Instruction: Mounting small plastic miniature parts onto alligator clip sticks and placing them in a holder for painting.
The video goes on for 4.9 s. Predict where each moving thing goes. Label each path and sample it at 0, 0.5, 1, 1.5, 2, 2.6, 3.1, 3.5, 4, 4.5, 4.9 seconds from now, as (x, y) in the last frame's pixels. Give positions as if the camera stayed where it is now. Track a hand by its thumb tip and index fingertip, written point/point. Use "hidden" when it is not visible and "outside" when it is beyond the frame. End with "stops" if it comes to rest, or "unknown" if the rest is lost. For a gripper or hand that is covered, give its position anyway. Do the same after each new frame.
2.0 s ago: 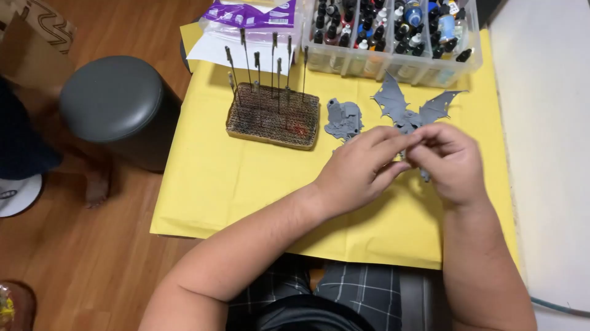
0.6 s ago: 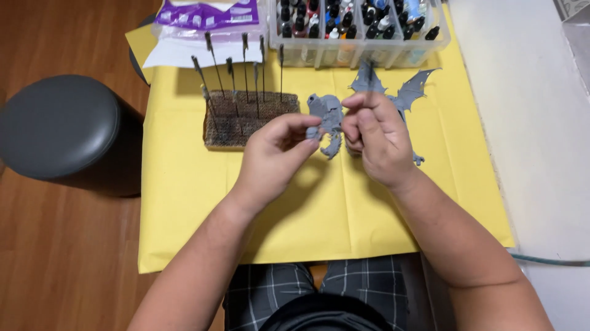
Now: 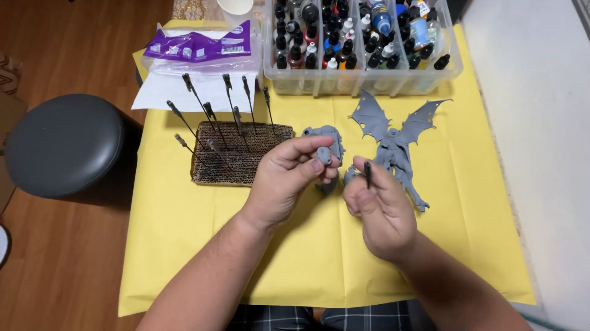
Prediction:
small grey miniature head: (324, 155) (322, 151) (326, 152) (329, 155) (332, 159) (333, 164) (331, 163) stops
black alligator clip stick: (368, 187) (352, 204) (353, 208) (353, 218) (356, 221) (365, 226) (362, 224) (357, 224) stops
left hand: (326, 163)/(330, 139) (321, 157)/(325, 133) (321, 157)/(330, 134) (325, 160)/(334, 139) (328, 164)/(335, 144) (329, 168)/(340, 153) (321, 161)/(335, 148) (324, 164)/(335, 147) (326, 166)/(328, 152) stops
right hand: (363, 190)/(351, 162) (355, 184)/(334, 176) (355, 182)/(336, 189) (344, 185)/(330, 192) (345, 185)/(331, 195) (347, 187)/(333, 197) (344, 187)/(329, 199) (343, 187)/(331, 195) stops

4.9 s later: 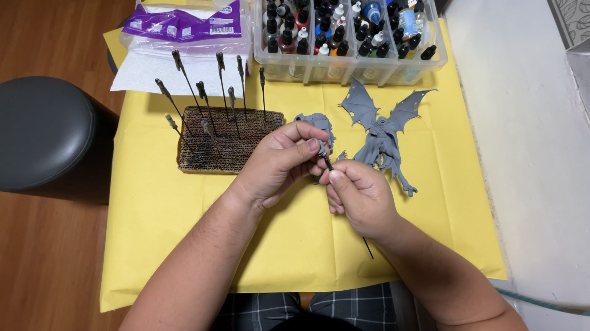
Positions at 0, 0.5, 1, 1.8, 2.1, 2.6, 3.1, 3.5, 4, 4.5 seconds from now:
small grey miniature head: (322, 147) (321, 146) (320, 144) (326, 148) (327, 149) (326, 146) (323, 145) (314, 135) (305, 128) (305, 126)
black alligator clip stick: (350, 207) (351, 207) (352, 206) (351, 209) (350, 210) (345, 203) (344, 201) (345, 190) (391, 165) (387, 160)
left hand: (320, 142)/(325, 136) (319, 142)/(328, 134) (315, 136)/(328, 133) (324, 145)/(325, 139) (327, 147)/(324, 137) (321, 142)/(327, 133) (320, 145)/(322, 133) (308, 130)/(321, 120) (297, 127)/(313, 115) (294, 123)/(308, 110)
right hand: (333, 172)/(322, 183) (336, 173)/(325, 183) (339, 171)/(324, 181) (333, 172)/(322, 184) (332, 172)/(321, 184) (334, 172)/(321, 179) (332, 170)/(320, 178) (348, 173)/(336, 177) (435, 174)/(424, 170) (420, 169)/(415, 165)

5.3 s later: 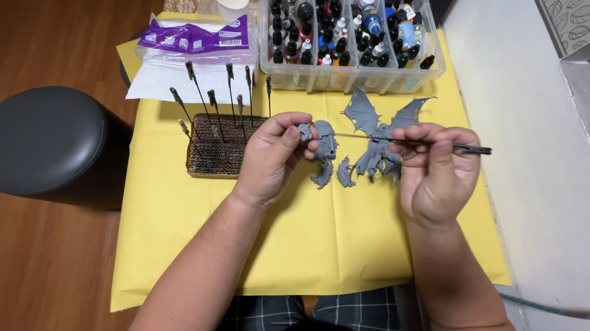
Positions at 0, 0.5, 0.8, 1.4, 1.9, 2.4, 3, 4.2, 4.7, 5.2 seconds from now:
small grey miniature head: (305, 132) (320, 148) (323, 150) (328, 149) (323, 144) (326, 151) (332, 157) (331, 163) (335, 168) (334, 168)
black alligator clip stick: (410, 142) (370, 175) (362, 178) (361, 174) (356, 178) (363, 182) (363, 183) (353, 178) (350, 176) (348, 177)
left hand: (297, 128)/(307, 118) (318, 148)/(322, 133) (320, 151)/(326, 135) (331, 159)/(323, 127) (321, 146)/(323, 124) (320, 154)/(325, 132) (327, 159)/(328, 138) (334, 169)/(335, 149) (339, 174)/(338, 157) (339, 175)/(337, 159)
right hand: (447, 139)/(441, 137) (381, 157)/(359, 152) (364, 168)/(344, 165) (361, 165)/(349, 159) (350, 173)/(346, 166) (348, 171)/(348, 167) (348, 170)/(347, 166) (339, 173)/(346, 163) (343, 173)/(348, 172) (344, 173)/(347, 171)

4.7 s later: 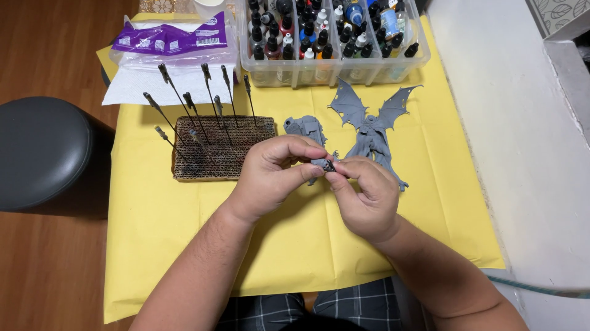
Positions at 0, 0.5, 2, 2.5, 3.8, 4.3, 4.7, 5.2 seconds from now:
small grey miniature head: (320, 165) (319, 165) (322, 159) (338, 146) (362, 126) (356, 123) (355, 125) (362, 137)
black alligator clip stick: (336, 172) (334, 173) (333, 191) (341, 199) (364, 190) (363, 190) (357, 193) (344, 181)
left hand: (324, 171)/(322, 153) (324, 171)/(322, 156) (321, 169)/(320, 140) (317, 156)/(323, 137) unknown
right hand: (329, 170)/(334, 168) (329, 169)/(333, 167) (329, 169)/(329, 164) (338, 161)/(323, 166) (359, 142)/(356, 150) (358, 140)/(348, 142) (355, 143)/(345, 144) (355, 153)/(345, 150)

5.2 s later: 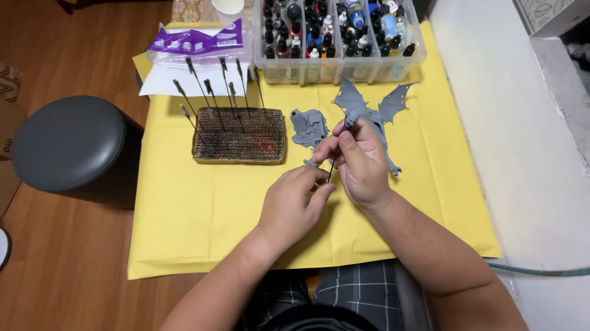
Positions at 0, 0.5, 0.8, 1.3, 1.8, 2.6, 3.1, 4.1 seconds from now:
small grey miniature head: (351, 118) (359, 66) (302, 49) (294, 55) (291, 58) (286, 58) stops
black alligator clip stick: (336, 157) (328, 93) (273, 92) (273, 88) (273, 92) (278, 86) stops
black alligator clip stick: (236, 105) (236, 105) (236, 105) (236, 105) (236, 105) (236, 105) (236, 105) (350, 114)
left hand: (330, 186)/(328, 176) (293, 180)/(282, 162) (286, 182)/(272, 166) (286, 185)/(273, 164) (286, 185)/(272, 161) (284, 180)/(274, 161) (274, 177)/(273, 171) (321, 168)/(307, 156)
right hand: (345, 132)/(337, 131) (321, 101)/(318, 111) (280, 78)/(278, 89) (276, 83)/(275, 92) (275, 83)/(274, 92) (314, 121)/(310, 113) (238, 126)/(241, 110) (351, 113)/(338, 100)

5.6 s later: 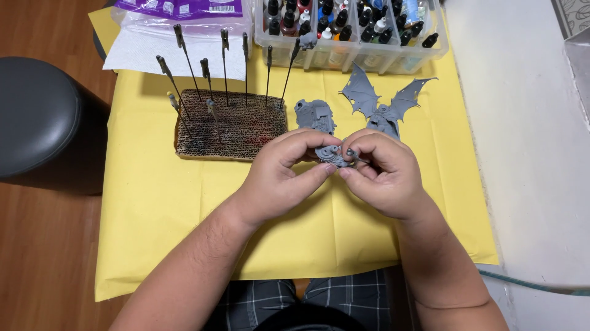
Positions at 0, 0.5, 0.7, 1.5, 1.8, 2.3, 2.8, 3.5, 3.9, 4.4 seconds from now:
left hand: (333, 166)/(339, 142) (333, 167)/(339, 141) (330, 160)/(337, 138) (325, 156)/(335, 148) (325, 156)/(335, 147) (324, 158)/(335, 150) (326, 155)/(332, 146) (327, 159)/(332, 150) stops

